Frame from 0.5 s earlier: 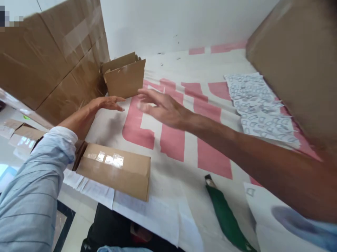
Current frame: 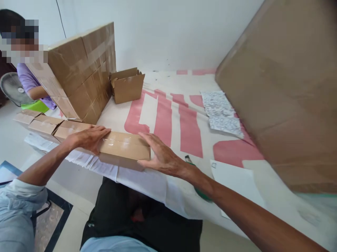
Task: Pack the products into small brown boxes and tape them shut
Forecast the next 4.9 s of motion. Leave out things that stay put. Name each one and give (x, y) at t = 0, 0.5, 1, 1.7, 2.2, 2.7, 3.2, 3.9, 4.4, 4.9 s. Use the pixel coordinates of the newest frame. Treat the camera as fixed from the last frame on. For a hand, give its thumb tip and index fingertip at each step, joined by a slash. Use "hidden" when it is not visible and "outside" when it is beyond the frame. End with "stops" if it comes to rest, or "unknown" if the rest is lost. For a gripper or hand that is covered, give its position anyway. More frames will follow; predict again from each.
small brown cardboard box with tape: (125, 149) (154, 167) (143, 171) (149, 173) (151, 173) (152, 173) (154, 173) (154, 172) (157, 170) (158, 168)
small white sticker: hidden (124, 161) (124, 161) (155, 165) (158, 165) (158, 165) (159, 163) (152, 164) (178, 157) (220, 146)
left hand: (100, 156)/(113, 134) (127, 186)/(125, 145) (142, 195)/(137, 150) (149, 197)/(144, 153) (150, 196)/(146, 154) (151, 196)/(147, 153) (152, 196)/(150, 153) (148, 189)/(145, 148) (152, 189)/(150, 148) (141, 188)/(139, 147)
right hand: (140, 160)/(135, 134) (180, 181)/(174, 150) (147, 179)/(142, 171) (156, 170)/(157, 184) (156, 173)/(161, 181) (167, 169)/(163, 178) (171, 168)/(163, 175) (153, 164)/(156, 172) (163, 163)/(164, 173) (216, 147)/(217, 154)

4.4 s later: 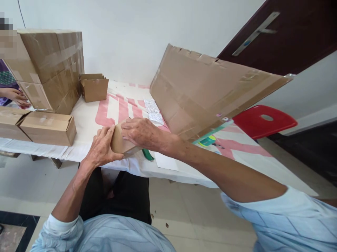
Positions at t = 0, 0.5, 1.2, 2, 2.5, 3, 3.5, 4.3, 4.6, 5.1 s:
small brown cardboard box with tape: (124, 140) (124, 139) (111, 143) (111, 144) (112, 146) (112, 150) (110, 153) (113, 157) stops
green utility knife: (148, 155) (148, 155) (148, 155) (148, 155) (148, 155) (148, 155) (147, 135) (113, 147) stops
small white sticker: (134, 125) (151, 112) (158, 139) (156, 140) (157, 140) hidden hidden hidden hidden hidden
left hand: (122, 155)/(118, 126) (115, 157)/(111, 127) (99, 153)/(86, 132) (97, 156)/(86, 138) (98, 158)/(88, 142) (96, 161)/(89, 146) (97, 159)/(90, 150) (99, 166)/(95, 148) stops
right hand: (127, 132)/(128, 140) (149, 111)/(150, 117) (160, 139)/(159, 143) (157, 140)/(155, 144) (155, 136)/(151, 136) (138, 142)/(136, 141) (148, 141)/(145, 142) (117, 145)/(118, 148) (116, 146)/(116, 148) (116, 144)/(123, 144)

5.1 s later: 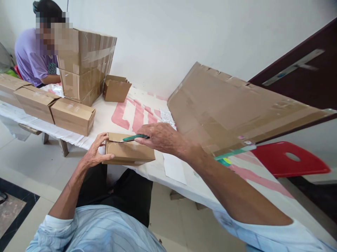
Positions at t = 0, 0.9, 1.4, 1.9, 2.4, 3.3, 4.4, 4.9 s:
small brown cardboard box with tape: (130, 150) (133, 151) (133, 147) (131, 147) (131, 149) (134, 145) (134, 145) (138, 143)
green utility knife: (134, 138) (168, 145) (157, 154) hidden hidden (152, 158) stops
red snack packet: hidden hidden hidden (132, 147) (132, 147) (148, 123) (135, 104) (117, 101)
left hand: (114, 156)/(112, 138) (117, 155)/(116, 136) (117, 153)/(116, 125) (113, 137)/(115, 127) (119, 157)/(116, 127) (134, 126)/(132, 112) (124, 110)/(123, 105) (113, 104)/(111, 100)
right hand: (135, 137)/(141, 139) (170, 144)/(167, 145) (157, 151)/(154, 151) (146, 153)/(143, 154) (135, 150)/(131, 145) (164, 111)/(164, 117) (143, 107)/(144, 110) (147, 131)/(150, 134)

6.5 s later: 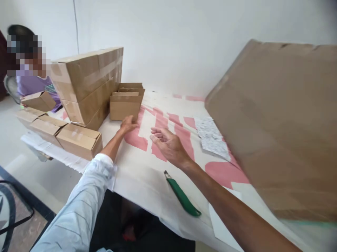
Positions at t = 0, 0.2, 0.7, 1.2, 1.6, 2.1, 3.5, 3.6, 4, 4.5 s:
small brown cardboard box with tape: (126, 106) (123, 113) stops
small brown cardboard box with tape: (79, 141) (79, 141) (105, 157) (141, 181) (147, 180) (156, 192) (150, 211) (151, 210) (153, 214) (161, 214)
left hand: (139, 127)/(137, 121) (122, 150)/(130, 130) (117, 168)/(124, 148) (121, 185)/(120, 141) (123, 179)/(133, 149) (135, 199)/(142, 165) (153, 237)/(144, 180) (152, 236)/(146, 182) (158, 238)/(149, 184) (156, 239)/(149, 183)
right hand: (149, 136)/(148, 131) (154, 146)/(153, 141) (171, 187)/(173, 179) (179, 193)/(181, 187) (177, 183)/(178, 164) (184, 195)/(182, 174) (146, 199)/(146, 207) (145, 200)/(145, 206) (145, 204)/(145, 210) (151, 195)/(155, 204)

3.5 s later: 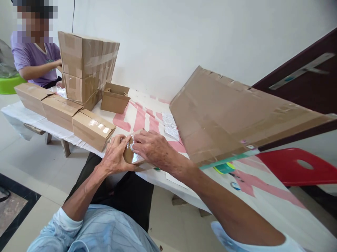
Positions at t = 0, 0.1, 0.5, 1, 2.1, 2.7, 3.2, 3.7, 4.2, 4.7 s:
green utility knife: (154, 163) (154, 163) (154, 163) (154, 163) (154, 163) (154, 163) (158, 154) (164, 142) (149, 145) (176, 141)
small white sticker: (132, 147) (133, 147) (134, 146) (140, 133) (174, 150) (172, 152) stops
left hand: (138, 169)/(134, 136) (137, 169)/(135, 137) (141, 168)/(138, 137) (139, 169)/(138, 137) (122, 161)/(117, 137) (124, 157)/(119, 134) (125, 159)/(117, 143) (123, 162)/(122, 143) (123, 163)/(121, 144) (121, 160)/(123, 130)
right hand: (135, 146)/(135, 152) (135, 147)/(134, 152) (136, 147)/(135, 152) (143, 132)/(144, 140) (174, 146)/(173, 151) (172, 153)/(170, 157) (156, 161)/(153, 157) (168, 144)/(164, 147) (151, 145)/(154, 149) (182, 148)/(174, 146)

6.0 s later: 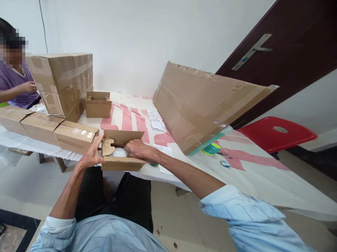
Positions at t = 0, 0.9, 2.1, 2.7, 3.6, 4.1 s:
small brown cardboard box with tape: (123, 152) (124, 156) (124, 153) (127, 150) (106, 110) (97, 109)
pink wet wipes pack: (120, 153) (137, 134) (112, 106) (99, 117) hidden hidden
right hand: (128, 156)/(127, 155) (147, 128)/(142, 122) (118, 107)/(118, 102) (138, 139)/(132, 137) (114, 105)/(115, 106) (124, 110)/(122, 105)

